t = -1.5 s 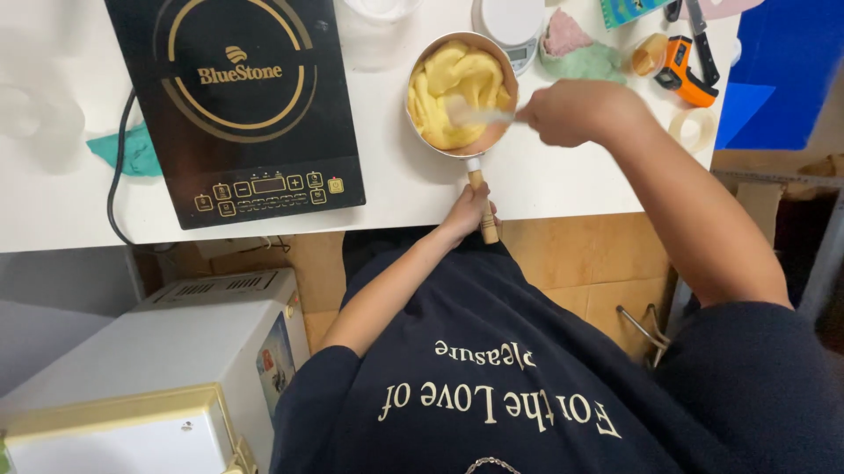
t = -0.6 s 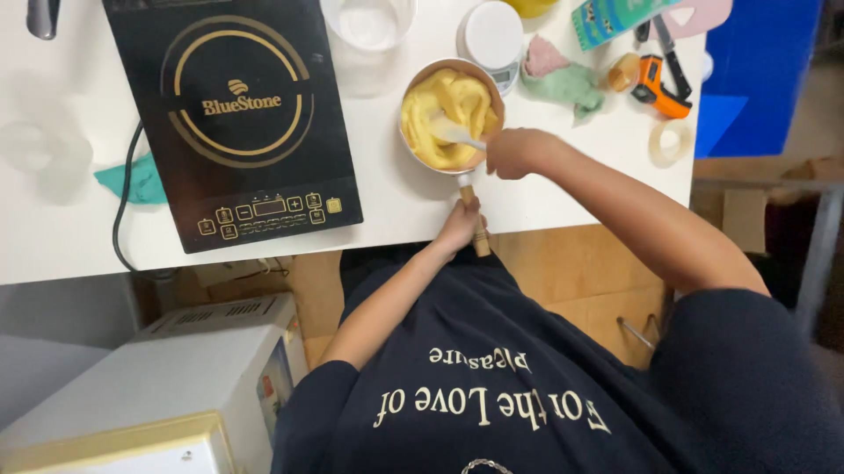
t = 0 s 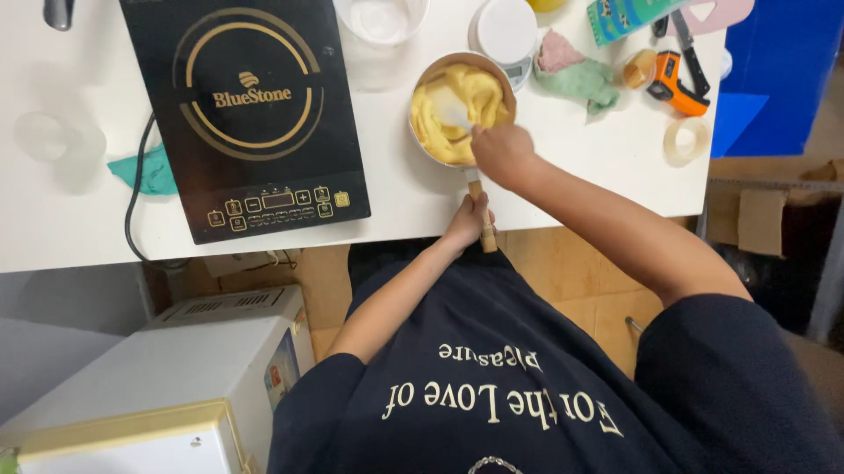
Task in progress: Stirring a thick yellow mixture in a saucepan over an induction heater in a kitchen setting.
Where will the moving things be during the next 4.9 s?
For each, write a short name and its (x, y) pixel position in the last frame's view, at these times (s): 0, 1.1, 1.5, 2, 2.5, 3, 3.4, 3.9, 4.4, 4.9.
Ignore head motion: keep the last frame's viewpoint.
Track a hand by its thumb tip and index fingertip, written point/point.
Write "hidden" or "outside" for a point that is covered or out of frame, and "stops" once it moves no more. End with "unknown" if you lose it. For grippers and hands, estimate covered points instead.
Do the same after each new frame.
small saucepan with wooden handle: (462, 111) (466, 112) (464, 124) (476, 132) (479, 147) (470, 142) (457, 150) (252, 68) (259, 70) (257, 77)
pale silicone spatula: (475, 132) (535, 112) (482, 106) (548, 101) (515, 180) (536, 182) (552, 150) (496, 108) (485, 162) (490, 168)
left hand: (484, 191)/(486, 204) (470, 197)/(469, 208) (443, 205)/(439, 217) (444, 212)/(428, 212) (435, 219)/(422, 218) (435, 217)/(424, 220) (422, 240)/(412, 242) (275, 183)/(275, 196) (256, 174)/(251, 183) (369, 223)/(350, 186)
right hand: (487, 142)/(486, 133) (553, 138)/(554, 142) (505, 100)/(490, 100) (569, 118)/(573, 121) (525, 192)/(530, 189) (539, 187)/(535, 203) (581, 201)/(570, 183) (504, 175)/(501, 155) (487, 205)/(482, 192) (494, 199)/(487, 191)

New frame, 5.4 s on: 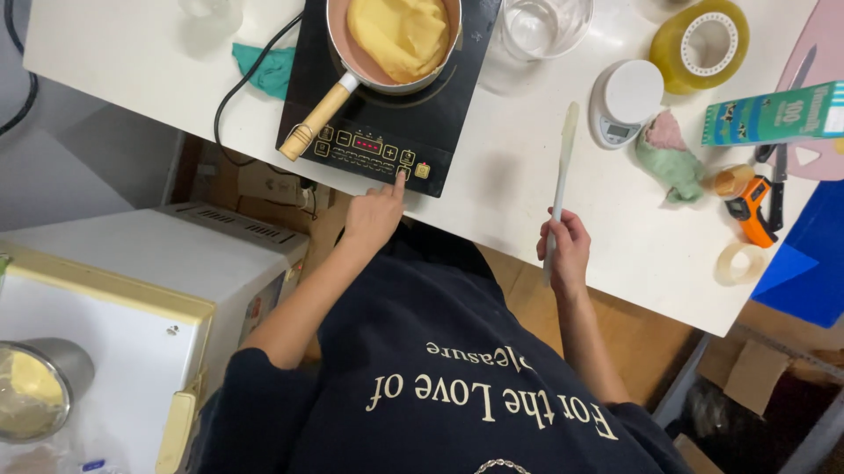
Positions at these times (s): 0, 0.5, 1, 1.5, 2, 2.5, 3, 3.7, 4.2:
small saucepan with wooden handle: (394, 32) (394, 32) (394, 32) (394, 32) (394, 32) (394, 32) (419, 43) (420, 45) (408, 34)
pale silicone spatula: (561, 191) (556, 186) (525, 135) (488, 106) (483, 75) (418, 38) (429, 68) (434, 55) (444, 48)
left hand: (400, 208)/(400, 172) (381, 187)/(363, 144) (368, 173)/(354, 135) (366, 169)/(353, 136) (365, 172)/(355, 138) (329, 95)/(305, 58) (353, 117)/(356, 130) (363, 124)/(372, 136) (355, 121)/(366, 135)
right hand: (552, 221)/(549, 212) (544, 218)/(544, 205) (511, 178)/(520, 162) (467, 161)/(492, 134) (477, 130)/(494, 91) (431, 67)/(422, 39) (451, 71)/(455, 70) (462, 60)/(452, 65) (465, 52)/(467, 55)

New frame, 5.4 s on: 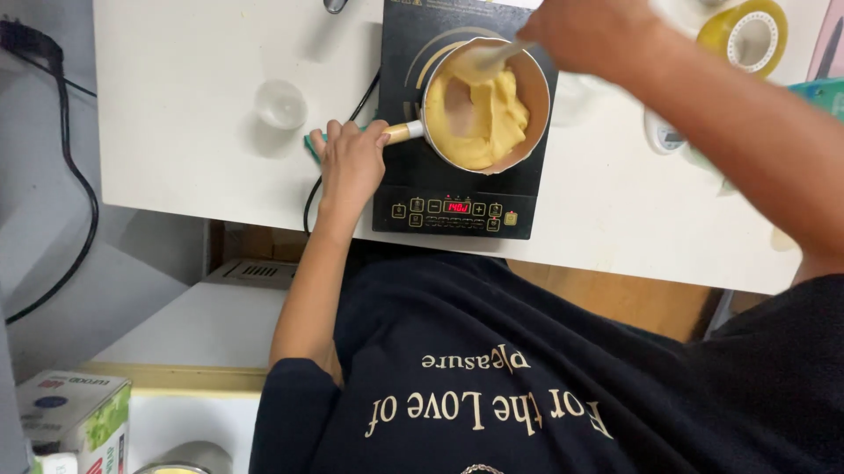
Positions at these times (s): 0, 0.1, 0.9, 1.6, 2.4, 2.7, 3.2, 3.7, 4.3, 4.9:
small saucepan with wooden handle: (485, 107) (487, 110) (508, 90) (510, 98) (507, 96) (491, 89) (472, 87) (474, 84) (487, 83) (481, 87)
pale silicone spatula: (521, 45) (526, 47) (523, 129) (547, 135) (526, 96) (516, 135) (482, 145) (471, 138) (487, 126) (490, 133)
left hand: (384, 134)/(384, 133) (385, 135)/(385, 134) (446, 179)/(435, 172) (453, 191)/(451, 186) (472, 196)/(477, 205) (469, 192)/(474, 200) (490, 191)/(492, 194) (482, 191)/(484, 192) (485, 190)/(486, 195) (470, 194)/(473, 198)
right hand: (554, 34)/(530, 37) (551, 35)/(536, 32) (549, 155)/(525, 128) (577, 144)/(547, 133) (551, 134)/(524, 94) (543, 145)/(517, 136) (506, 158)/(482, 139) (491, 159)/(466, 140) (502, 145)/(482, 125) (503, 145)/(480, 128)

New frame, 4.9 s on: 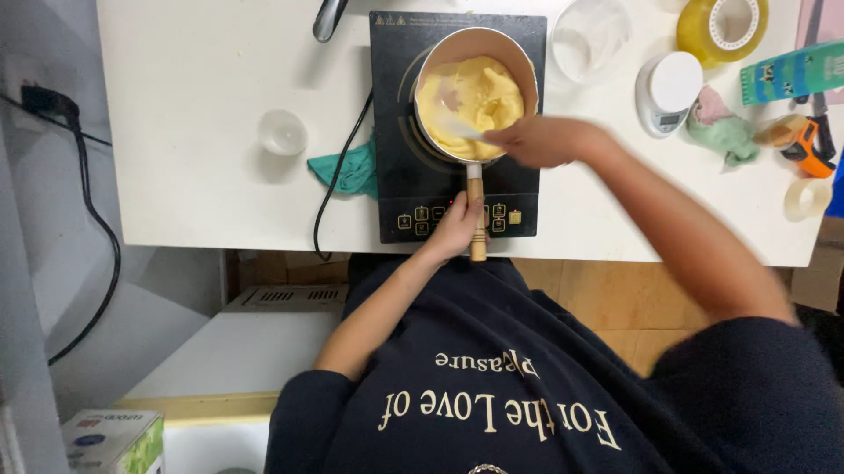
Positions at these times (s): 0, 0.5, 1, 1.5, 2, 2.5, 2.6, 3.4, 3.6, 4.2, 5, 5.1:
small saucepan with wooden handle: (476, 96) (478, 113) (478, 112) (475, 113) (480, 116) (482, 116) (482, 117) (479, 121) (479, 123) (478, 124) (478, 119) (477, 116)
pale silicone spatula: (492, 138) (509, 121) (497, 116) (495, 116) (532, 110) (516, 98) (529, 100) (528, 130) (509, 124) (540, 125) (501, 124) (504, 133)
left hand: (480, 200)/(483, 204) (382, 138)/(369, 152) (384, 138)/(371, 135) (381, 140)/(373, 126) stops
right hand: (506, 149)/(481, 136) (527, 136)/(502, 126) (526, 122)/(489, 119) (517, 121)/(487, 122) (565, 116)/(533, 115) (538, 103)/(517, 104) (554, 105)/(523, 106) (556, 130)/(523, 132) (534, 114)/(509, 124) (559, 105)/(549, 118) (525, 129)/(496, 122) (532, 143)/(501, 133)

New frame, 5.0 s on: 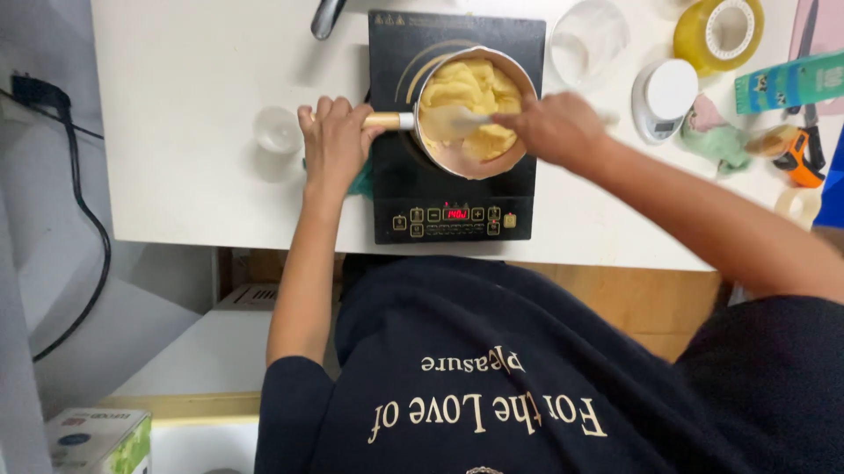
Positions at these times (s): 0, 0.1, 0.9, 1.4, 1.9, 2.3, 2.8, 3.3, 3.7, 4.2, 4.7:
small saucepan with wooden handle: (476, 113) (474, 110) (478, 83) (476, 81) (476, 79) (465, 91) (462, 100) (467, 79) (487, 69) (464, 77) (463, 86)
pale silicone spatula: (498, 120) (501, 129) (511, 123) (490, 104) (540, 107) (435, 124) (442, 100) (462, 102) (445, 105) (435, 106) (469, 94)
left hand: (381, 127)/(369, 111) (379, 127)/(366, 115) (426, 178)/(411, 157) (428, 179)/(412, 160) (429, 184)/(408, 160) (470, 131)/(464, 106) (464, 108)/(447, 130) (480, 113)/(453, 135) (453, 104)/(445, 116) (442, 116)/(426, 129) (479, 113)/(457, 121)
right hand: (523, 126)/(494, 117) (529, 140)/(499, 129) (534, 133)/(530, 134) (510, 122)/(488, 104) (579, 124)/(551, 97) (508, 165)/(507, 161) (401, 199)/(396, 214) (446, 192)/(441, 200) (496, 185)/(501, 161) (504, 180)/(513, 155) (516, 176)/(522, 148)

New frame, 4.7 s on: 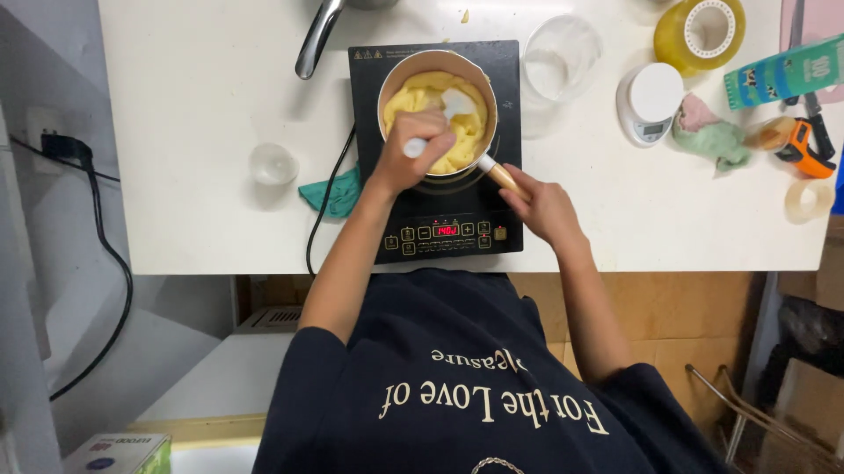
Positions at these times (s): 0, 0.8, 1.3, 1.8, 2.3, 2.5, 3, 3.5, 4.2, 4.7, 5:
small saucepan with wooden handle: (438, 115) (442, 105) (436, 106) (438, 105) (426, 117) (434, 113) (434, 119) (439, 119) (438, 113) (440, 97) (436, 94)
pale silicone spatula: (437, 124) (433, 154) (437, 131) (401, 133) (420, 152) (410, 148) (390, 164) (417, 162) (405, 156) (406, 98) (364, 118)
left hand: (447, 140)/(429, 149) (441, 176)/(417, 182) (447, 153)/(424, 162) (410, 139)/(408, 149) (429, 145)/(427, 164) (404, 142)/(402, 171) (407, 211)/(404, 213) (419, 154)/(422, 176) (399, 146)/(403, 169) (424, 114)/(417, 84) (376, 140)/(355, 150)
right hand: (502, 192)/(507, 165) (509, 185)/(513, 158) (501, 188)/(505, 161) (473, 206)/(480, 188) (401, 228)/(394, 228) (395, 225)/(389, 230) (370, 218)/(361, 227) (362, 214)/(367, 224) (372, 219)/(371, 208) (461, 208)/(455, 197) (459, 204)/(452, 194)

